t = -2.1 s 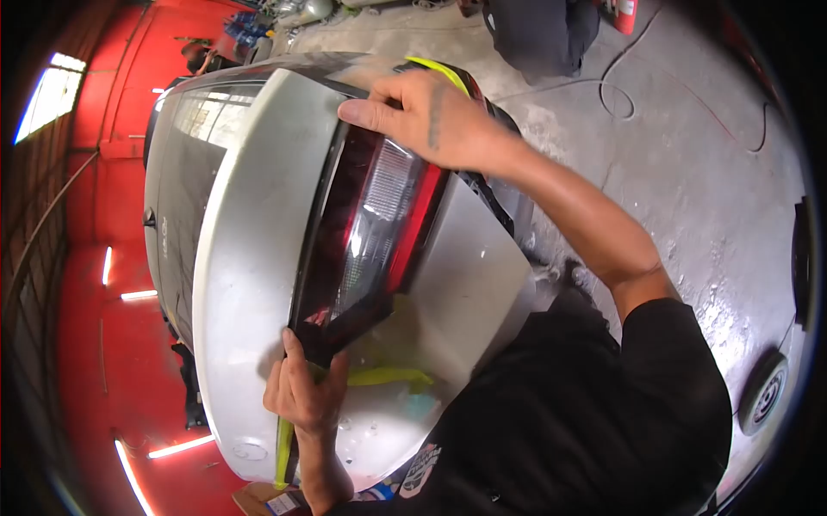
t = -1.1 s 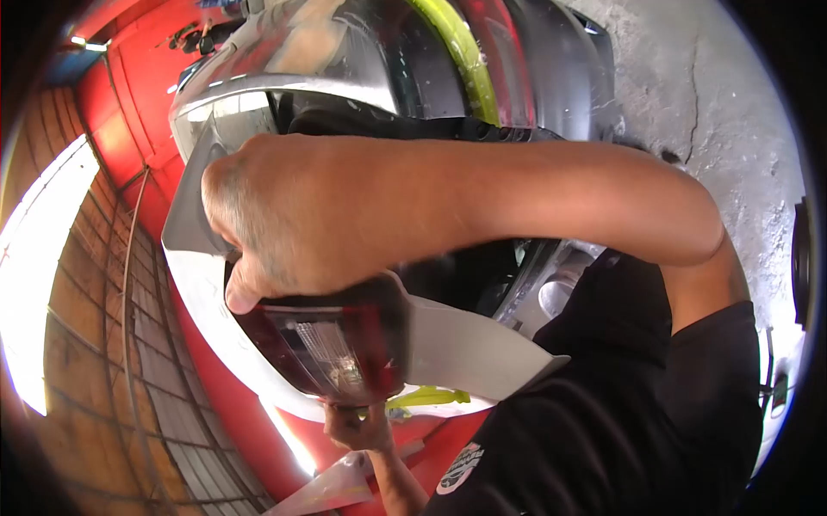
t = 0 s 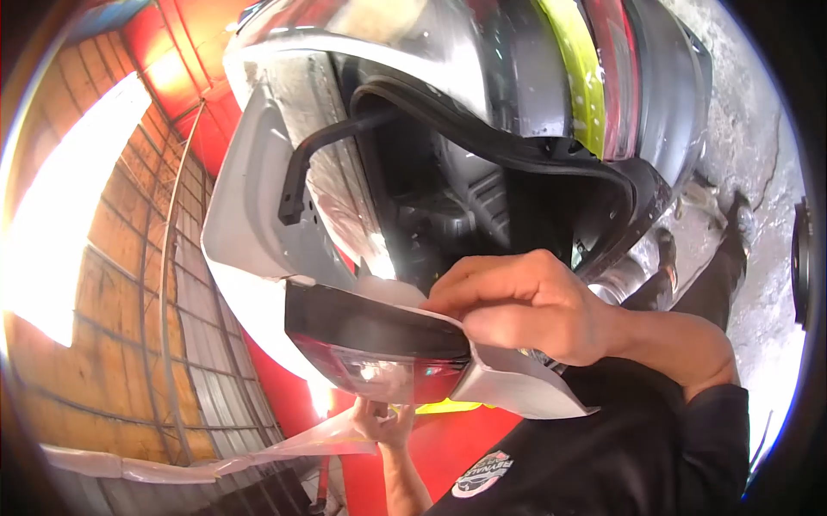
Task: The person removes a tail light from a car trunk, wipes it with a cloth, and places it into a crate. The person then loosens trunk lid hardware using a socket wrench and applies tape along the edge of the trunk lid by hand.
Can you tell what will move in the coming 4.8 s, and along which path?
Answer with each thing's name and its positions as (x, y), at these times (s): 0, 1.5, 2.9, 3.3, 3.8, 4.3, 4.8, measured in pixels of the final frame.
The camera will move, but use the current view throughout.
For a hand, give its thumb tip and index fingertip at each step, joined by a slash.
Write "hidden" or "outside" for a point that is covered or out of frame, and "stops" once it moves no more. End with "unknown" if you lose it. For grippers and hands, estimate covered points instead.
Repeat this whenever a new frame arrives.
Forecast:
red and clear tail light: (377, 346) (371, 392) (358, 400) (349, 407) (350, 413) (348, 433) (374, 406)
silver trunk lid: (355, 355) (352, 341) (421, 317) (429, 311) stops
left hand: (404, 393)/(375, 391) (306, 315)/(311, 309) (392, 391)/(355, 387) (391, 399)/(348, 392) (377, 400)/(355, 393) (389, 432)/(367, 402) (391, 437)/(372, 387)
right hand: (480, 332)/(439, 324) (383, 377)/(359, 313) (287, 374)/(229, 357) (374, 399)/(341, 392) (383, 404)/(345, 394) (382, 431)/(341, 428) (328, 419)/(288, 368)

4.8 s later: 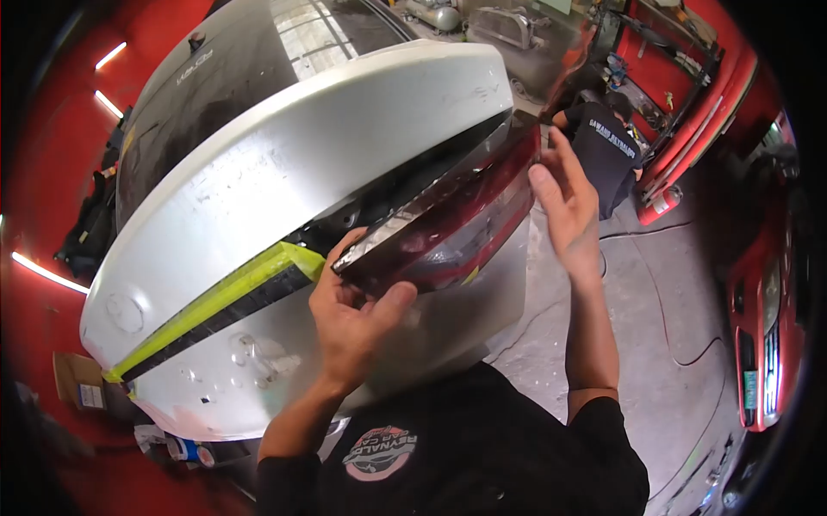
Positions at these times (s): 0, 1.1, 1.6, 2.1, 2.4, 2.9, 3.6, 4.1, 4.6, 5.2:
red and clear tail light: (446, 219) (601, 306) (601, 324) (599, 332) (580, 315) (525, 332) (489, 356) (484, 354) (416, 332) (390, 328)
silver trunk lid: (304, 245) (304, 245) (304, 251) (298, 242) (305, 238) (142, 127) (165, 70) (163, 39) (111, 282) (111, 282)
short yellow-green tape strip: (470, 276) (570, 337) (575, 356) (573, 353) hidden hidden hidden hidden hidden hidden
left hand: (410, 287)/(365, 228) (492, 344)/(498, 309) (442, 354)/(451, 336) (413, 382)/(414, 375) (388, 415)/(371, 403) (83, 315)/(78, 311) unknown
right hand: (532, 171)/(542, 140) (631, 218)/(614, 203) (636, 244)/(623, 229) (629, 281)/(616, 269) (606, 272)/(590, 260) (549, 270)/(528, 267) (527, 300)/(507, 295) (528, 310)/(510, 304) (442, 245)/(419, 242) (404, 251)/(381, 255)

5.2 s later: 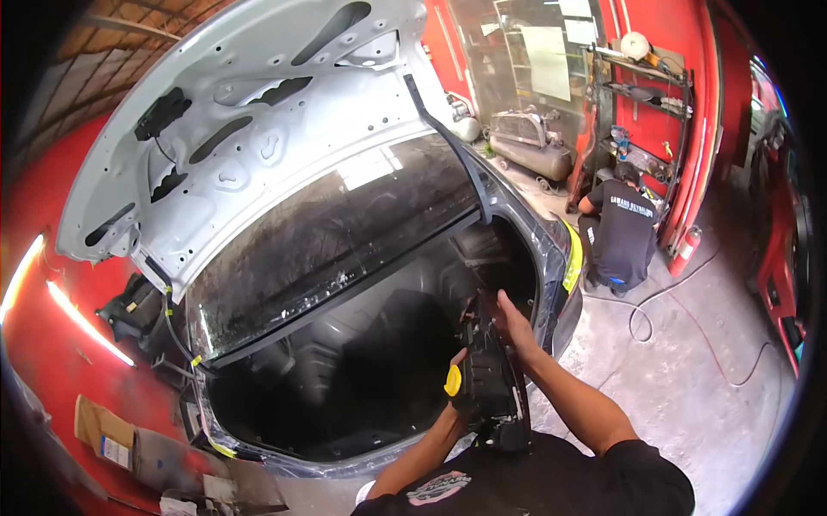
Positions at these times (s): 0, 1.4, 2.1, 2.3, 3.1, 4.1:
red and clear tail light: (491, 372) (446, 394) (443, 396) (446, 399) (452, 398) (446, 379)
left hand: (467, 356)/(492, 354) (404, 385)/(439, 372) (414, 393)/(435, 381) (424, 400)/(434, 384) (441, 408)/(435, 380) (459, 408)/(428, 368)
right hand: (499, 298)/(477, 308) (502, 377)/(491, 376) (450, 354)/(452, 348) (448, 354)/(449, 348) (448, 356)/(459, 363) (460, 347)/(461, 359)

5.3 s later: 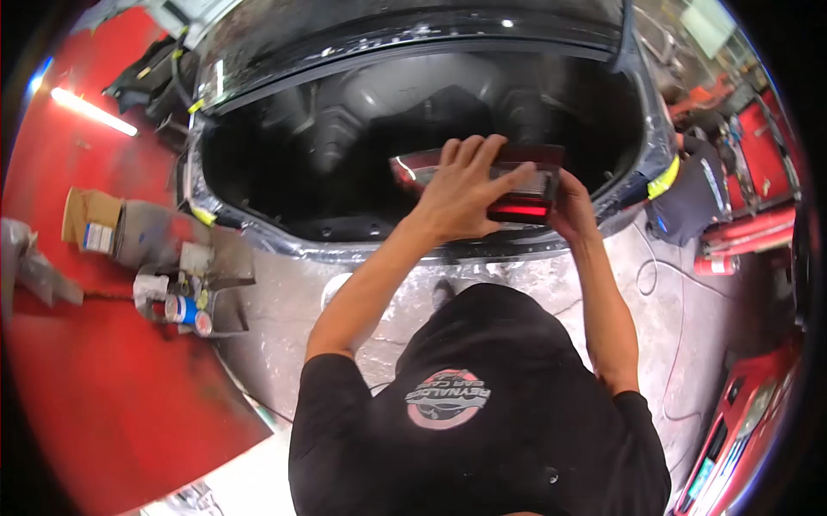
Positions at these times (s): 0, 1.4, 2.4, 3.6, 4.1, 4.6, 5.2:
red and clear tail light: (481, 183) (509, 162) (503, 192) (494, 212) (481, 222) (494, 239) (505, 255)
short yellow-green tape strip: hidden hidden hidden (459, 265) (450, 272) (464, 280) (474, 292)
left hand: (500, 220)/(534, 168) (499, 200)/(486, 136) (499, 214)/(483, 159) (491, 217)/(482, 173) (480, 219)/(471, 183) (499, 229)/(490, 196) (512, 247)/(503, 215)
right hand: (557, 168)/(537, 161) (548, 137)/(537, 145) (533, 157)/(530, 172) (532, 169)/(522, 182) (539, 224)/(533, 212) (543, 218)/(534, 211) (535, 224)/(528, 223)

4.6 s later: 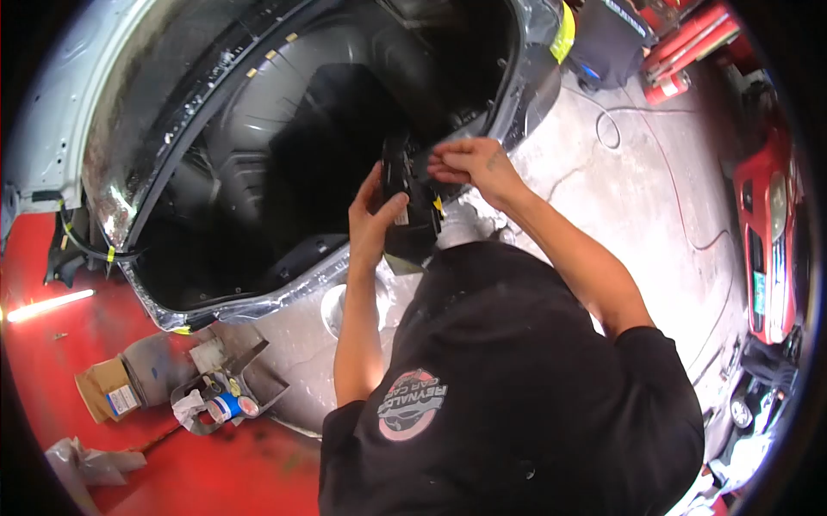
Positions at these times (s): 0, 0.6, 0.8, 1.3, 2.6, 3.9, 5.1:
red and clear tail light: (410, 206) (432, 213) (434, 208) (437, 204) (431, 196) (360, 177) (303, 210)
short yellow-green tape strip: (403, 264) (422, 269) (424, 267) (428, 265) hidden (394, 201) (345, 224)
left hand: (405, 196)/(382, 165) (431, 203)/(408, 173) (439, 203)/(411, 171) (442, 202)/(412, 166) (442, 201)/(406, 163) (319, 165)/(319, 157) (271, 211)/(270, 203)
right hand: (446, 155)/(436, 152) (441, 167)/(435, 169) (447, 168)/(443, 167) (456, 171)/(450, 164) (448, 157)/(452, 178) (440, 198)/(431, 180) (378, 204)/(371, 201)

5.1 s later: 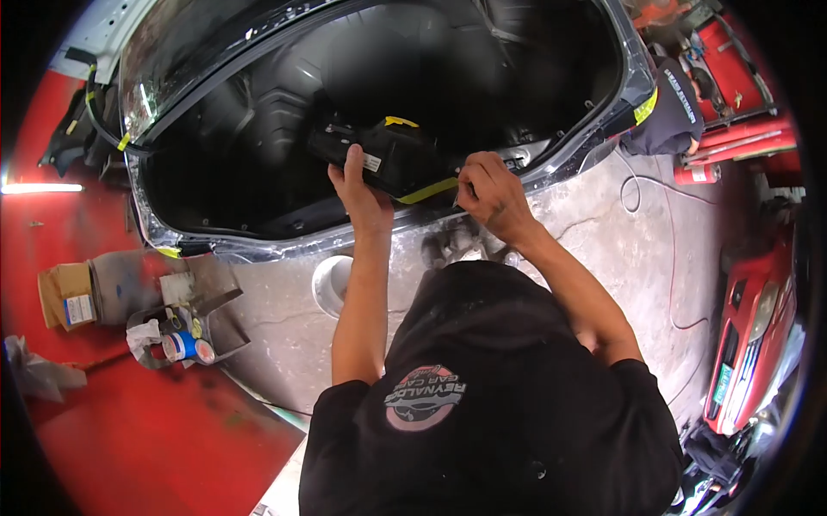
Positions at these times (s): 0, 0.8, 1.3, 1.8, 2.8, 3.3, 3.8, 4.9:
red and clear tail light: (385, 161) (384, 190) (418, 312) (390, 397) (251, 453) (172, 407) (160, 401) (157, 390)
short yellow-green tape strip: (429, 191) (425, 247) (508, 268) (450, 319) (249, 361) hidden hidden (152, 388)
left hand: (354, 148)/(347, 141) (333, 200)/(367, 181) (374, 334)/(389, 300) (364, 415)/(370, 385) (243, 469)/(240, 450) (171, 417)/(175, 412) (159, 407)/(156, 392) (156, 393)/(156, 387)
right hand: (469, 184)/(467, 178) (462, 270)/(455, 265) (516, 267)/(508, 260) (456, 310)/(449, 307) (221, 343)/(219, 344) (172, 411)/(162, 394) (154, 394)/(154, 386) (107, 322)/(110, 320)

